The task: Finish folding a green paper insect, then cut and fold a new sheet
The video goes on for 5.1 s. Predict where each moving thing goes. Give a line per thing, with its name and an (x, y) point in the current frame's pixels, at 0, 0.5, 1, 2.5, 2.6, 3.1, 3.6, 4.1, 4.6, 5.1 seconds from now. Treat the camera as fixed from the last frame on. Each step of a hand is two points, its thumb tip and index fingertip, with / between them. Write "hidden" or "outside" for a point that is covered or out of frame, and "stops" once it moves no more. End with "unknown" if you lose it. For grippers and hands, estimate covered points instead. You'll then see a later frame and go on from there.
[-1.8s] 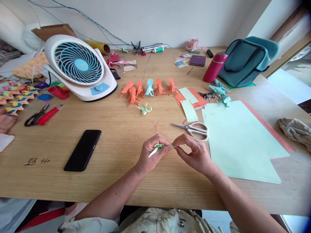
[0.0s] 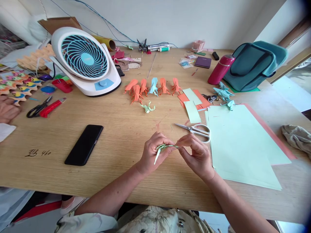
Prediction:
light green origami insect: (161, 148) (161, 148) (163, 150) (162, 147) (162, 147) (166, 143) (170, 141) (174, 142) (175, 143) (178, 143)
left hand: (175, 148)/(174, 147) (176, 148)/(174, 147) (175, 149)/(175, 149) (172, 145)/(175, 145) (172, 145)/(175, 145) (175, 146)/(175, 141) (173, 143)/(168, 142) (173, 143)/(174, 141) (173, 144)/(172, 143) (175, 144)/(174, 145)
right hand: (179, 146)/(178, 148) (180, 147)/(175, 147) (180, 150)/(177, 151) (177, 145)/(178, 148) (178, 146)/(179, 149) (179, 144)/(181, 148) (172, 149)/(174, 144) (177, 143)/(179, 145) (172, 147)/(178, 148) (175, 148)/(182, 148)

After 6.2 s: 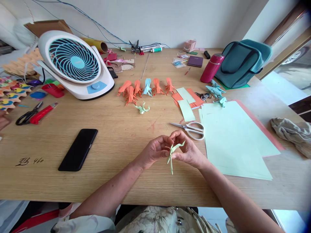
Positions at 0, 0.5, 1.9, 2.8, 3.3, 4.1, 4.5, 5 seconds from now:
light green origami insect: (172, 151) (166, 145) (169, 141) (168, 142) (166, 139) (167, 141) (165, 141) (165, 137)
left hand: (173, 154)/(173, 146) (170, 147)/(163, 147) (169, 144)/(164, 142) (168, 144)/(165, 141) (169, 143)/(164, 134) (169, 144)/(166, 144) (169, 143)/(166, 145) (168, 142)/(167, 142)
right hand: (171, 157)/(171, 141) (171, 145)/(169, 139) (170, 143)/(174, 143) (170, 143)/(173, 144) (170, 142)/(172, 137) (170, 144)/(175, 130) (170, 145)/(174, 132) (177, 139)/(174, 137)

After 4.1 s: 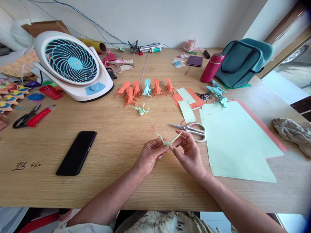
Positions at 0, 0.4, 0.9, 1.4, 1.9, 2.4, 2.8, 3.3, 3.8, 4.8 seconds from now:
left hand: (170, 147)/(167, 147) (170, 146)/(167, 147) (169, 145)/(168, 144) (168, 144)/(166, 144) (168, 143)/(166, 145) (169, 146)/(167, 147) (171, 146)/(169, 140) (171, 147)/(170, 145) stops
right hand: (170, 147)/(176, 132) (170, 148)/(175, 134) (178, 141)/(175, 140) (175, 143)/(173, 144) (173, 143)/(172, 143) (176, 146)/(174, 147) (177, 144)/(174, 146) (175, 145)/(174, 147) (175, 145)/(171, 147) (178, 142)/(173, 147)

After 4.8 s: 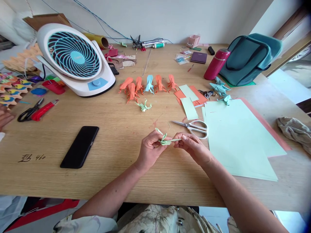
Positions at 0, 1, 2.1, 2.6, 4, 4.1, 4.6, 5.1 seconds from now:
right hand: (180, 138)/(175, 143) (175, 141)/(174, 142) (180, 145)/(174, 145) stops

